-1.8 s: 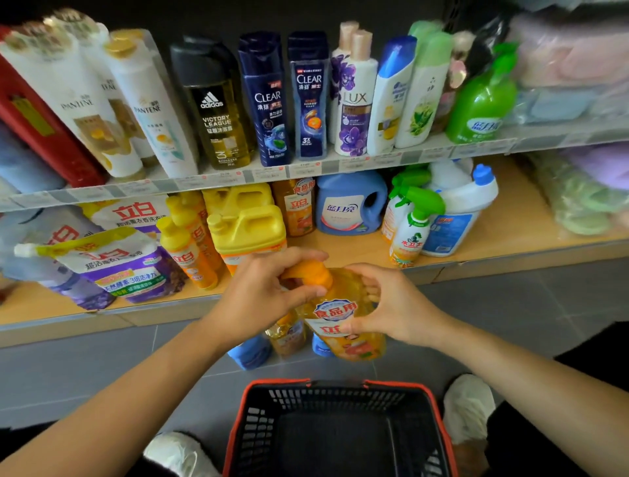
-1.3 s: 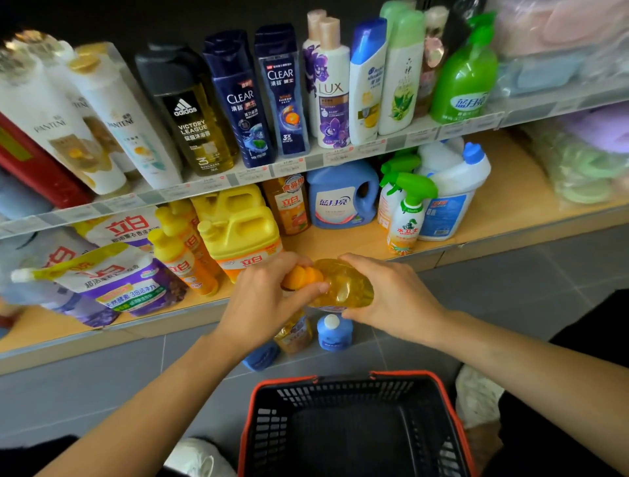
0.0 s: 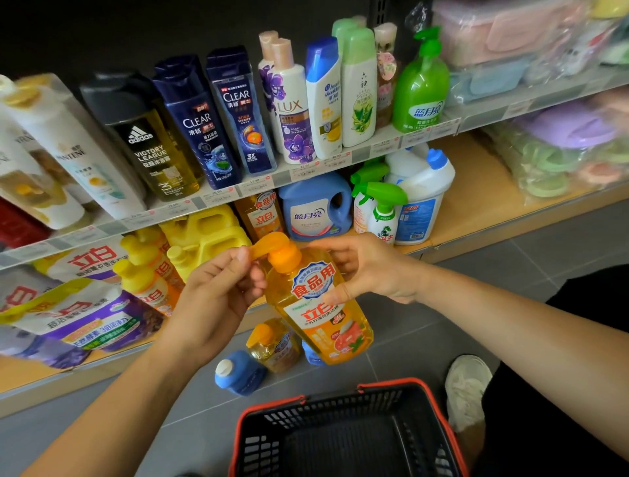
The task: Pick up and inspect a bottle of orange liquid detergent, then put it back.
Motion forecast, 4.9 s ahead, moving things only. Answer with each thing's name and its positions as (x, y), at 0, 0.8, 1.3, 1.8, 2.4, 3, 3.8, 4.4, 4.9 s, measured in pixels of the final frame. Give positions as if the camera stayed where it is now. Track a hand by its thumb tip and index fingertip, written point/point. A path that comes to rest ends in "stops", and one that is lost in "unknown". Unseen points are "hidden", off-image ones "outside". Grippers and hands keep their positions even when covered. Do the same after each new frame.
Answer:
orange detergent pump bottle: (316, 303) (312, 298) (310, 292) (308, 276) (297, 296) (293, 309) (301, 291) (293, 289) (302, 286)
left hand: (245, 253)/(260, 267) (249, 254)/(257, 229) (287, 283)/(273, 243) (306, 323)/(299, 299) (307, 316)/(284, 261) (271, 267)/(285, 262) (285, 286)/(283, 270) (269, 276)/(254, 270) (276, 280)/(286, 252)
right hand: (327, 299)/(309, 250) (328, 290)/(308, 242) (314, 271)/(313, 236) (327, 237)/(325, 236) (309, 331)/(291, 259) (306, 338)/(295, 268) (303, 317)/(307, 254) (308, 320)/(305, 254) (305, 302)/(307, 253)

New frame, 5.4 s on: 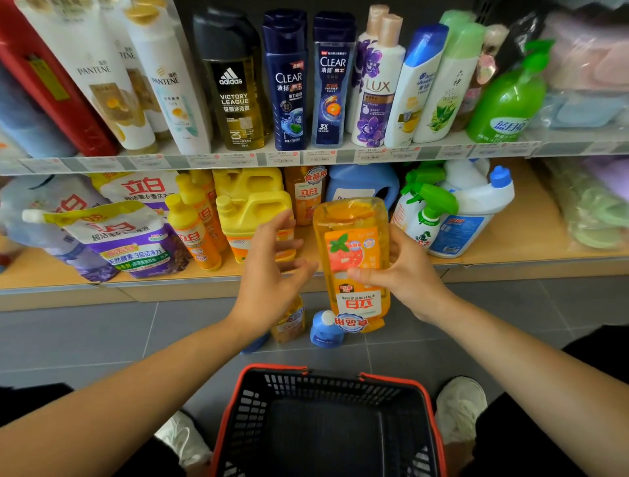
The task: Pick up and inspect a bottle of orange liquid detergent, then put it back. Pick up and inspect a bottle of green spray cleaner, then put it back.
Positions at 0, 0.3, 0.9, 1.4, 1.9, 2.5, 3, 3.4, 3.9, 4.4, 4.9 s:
orange detergent pump bottle: (354, 266) (369, 244) (361, 236) (359, 273) (383, 290) (379, 311) (394, 311) stops
spray cleaner bottle with green trigger: (426, 222) (426, 222) (426, 222) (426, 222) (426, 222) (454, 218) (466, 209) (457, 246) (436, 252) (435, 251) (431, 251)
left hand: (317, 264)/(298, 214) (345, 315)/(343, 307) (308, 264)/(305, 255) (329, 254)/(326, 254) (379, 273)/(373, 262) (381, 311)/(378, 293) (364, 279)/(363, 233) (371, 293)/(363, 246) (378, 294)/(381, 274) (387, 301)/(378, 268) (387, 301)/(373, 259)
right hand: (350, 271)/(361, 233) (364, 242)/(377, 214) (394, 235)/(399, 218) (380, 294)/(388, 291) (388, 289)/(391, 248) (429, 214)/(438, 196) (422, 194)/(427, 168) (403, 202)/(392, 197) (390, 199)/(374, 201) (393, 203)/(376, 212) (384, 211)/(378, 222)

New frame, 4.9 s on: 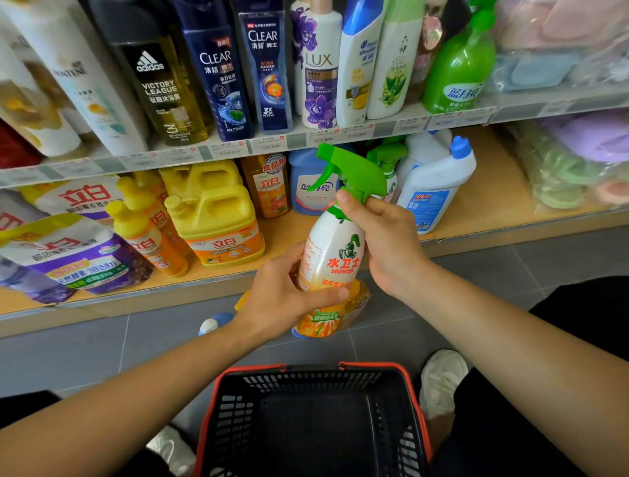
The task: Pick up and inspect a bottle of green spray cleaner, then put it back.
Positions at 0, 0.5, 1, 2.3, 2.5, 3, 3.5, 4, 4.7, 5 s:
spray cleaner bottle with green trigger: (334, 251) (335, 249) (335, 243) (305, 248) (305, 245) (330, 225) (280, 226) (262, 246) (273, 243) (271, 246)
left hand: (348, 292)/(333, 248) (349, 292)/(339, 247) (341, 279)/(337, 243) (254, 188)/(263, 168) (276, 218)/(288, 205) (332, 296)/(312, 265) (296, 248)/(271, 200) (302, 254)/(289, 194) (287, 234)/(286, 217) (272, 219)/(268, 208)
right hand: (337, 197)/(334, 209) (333, 201)/(331, 206) (310, 236)/(329, 194) (309, 257)/(314, 225) (311, 235)/(321, 209) (324, 214)/(341, 191) (322, 255)/(331, 211) (306, 277)/(310, 215) stops

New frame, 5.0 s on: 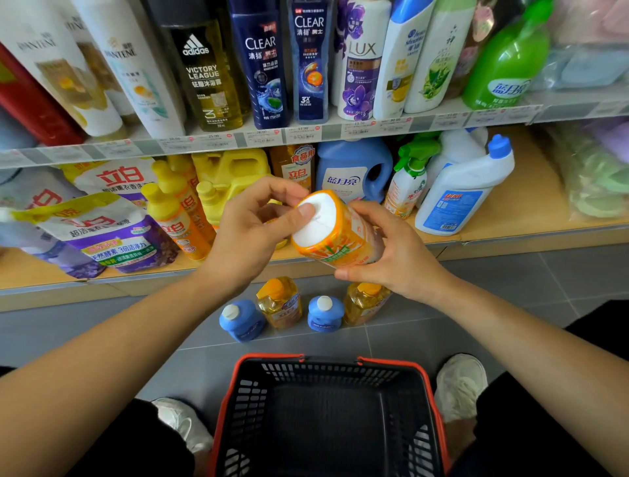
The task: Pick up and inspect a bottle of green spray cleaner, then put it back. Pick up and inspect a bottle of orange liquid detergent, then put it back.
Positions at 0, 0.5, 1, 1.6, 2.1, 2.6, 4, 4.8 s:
spray cleaner bottle with green trigger: (337, 231) (348, 235) (358, 223) (316, 262) (292, 292) (299, 325) (286, 343) (286, 343)
orange detergent pump bottle: (296, 165) (296, 165) (296, 165) (296, 165) (296, 165) (296, 165) (280, 172) (275, 177)
left hand: (309, 208)/(306, 198) (308, 219)/(318, 191) (333, 307)/(333, 278) (273, 266)/(271, 247) (277, 276)/(278, 257) (301, 323)/(304, 301) (241, 221)/(224, 176) (244, 219)/(226, 176)
right hand: (337, 271)/(344, 211) (337, 257)/(348, 198) (354, 228)/(391, 160) (359, 275)/(361, 259) (365, 292)/(359, 278) (364, 293)/(359, 280) (284, 192)/(310, 161) (291, 192)/(314, 179)

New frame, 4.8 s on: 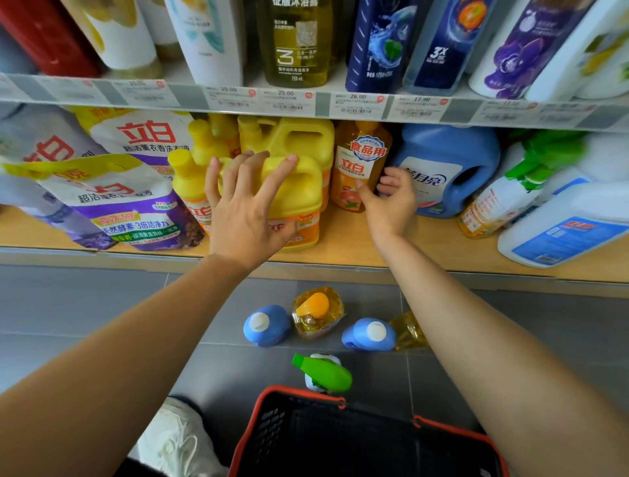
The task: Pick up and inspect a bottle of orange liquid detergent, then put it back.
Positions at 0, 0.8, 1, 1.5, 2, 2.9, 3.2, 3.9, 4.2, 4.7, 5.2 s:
orange detergent pump bottle: (358, 167) (375, 201) (386, 210) (497, 313) (500, 352) (522, 388) (562, 450) (532, 436) (542, 466) (510, 436) (508, 427)
left hand: (295, 213)/(285, 153) (301, 222)/(290, 156) (315, 194)/(298, 138) (421, 294)/(391, 289) (424, 344)/(425, 285) (434, 307)/(429, 262) (494, 299)/(456, 216) (455, 277)/(445, 205) (450, 254)/(460, 170) (393, 229)/(426, 185) (377, 221)/(401, 179)
right hand: (356, 184)/(386, 171) (356, 225)/(389, 186) (371, 244)/(398, 191) (459, 301)/(461, 228) (450, 358)/(459, 249) (445, 379)/(440, 275) (469, 400)/(436, 307) (450, 394)/(434, 293) (466, 405)/(410, 311) (450, 392)/(409, 304) (456, 384)/(409, 299)

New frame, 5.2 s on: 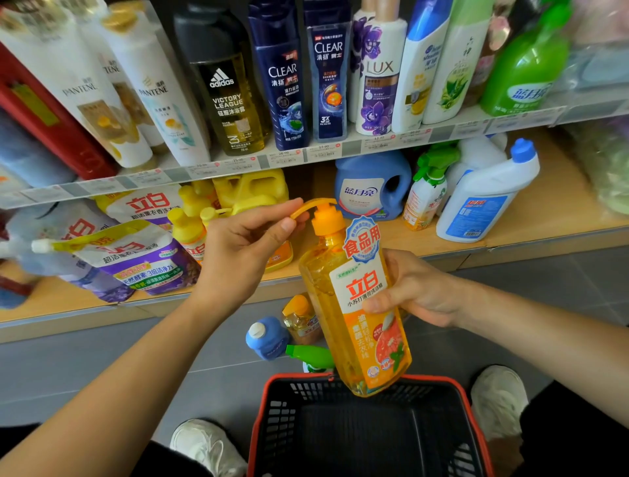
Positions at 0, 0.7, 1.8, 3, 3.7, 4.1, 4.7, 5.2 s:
orange detergent pump bottle: (355, 300) (368, 259) (362, 270) (363, 262) (384, 266) (402, 244) (407, 229) (410, 307)
left hand: (290, 222)/(297, 197) (352, 282)/(356, 277) (372, 294)/(355, 241) (351, 257)/(345, 237) (349, 260)/(349, 217) (378, 330)/(372, 304) (341, 271)/(344, 265) (388, 294)/(377, 278)
right hand: (365, 309)/(340, 271) (369, 261)/(362, 236) (377, 316)/(352, 235) (370, 298)/(364, 229) (374, 277)/(377, 223) (397, 241)/(402, 203) (445, 224)/(451, 190) (452, 338)/(439, 308)

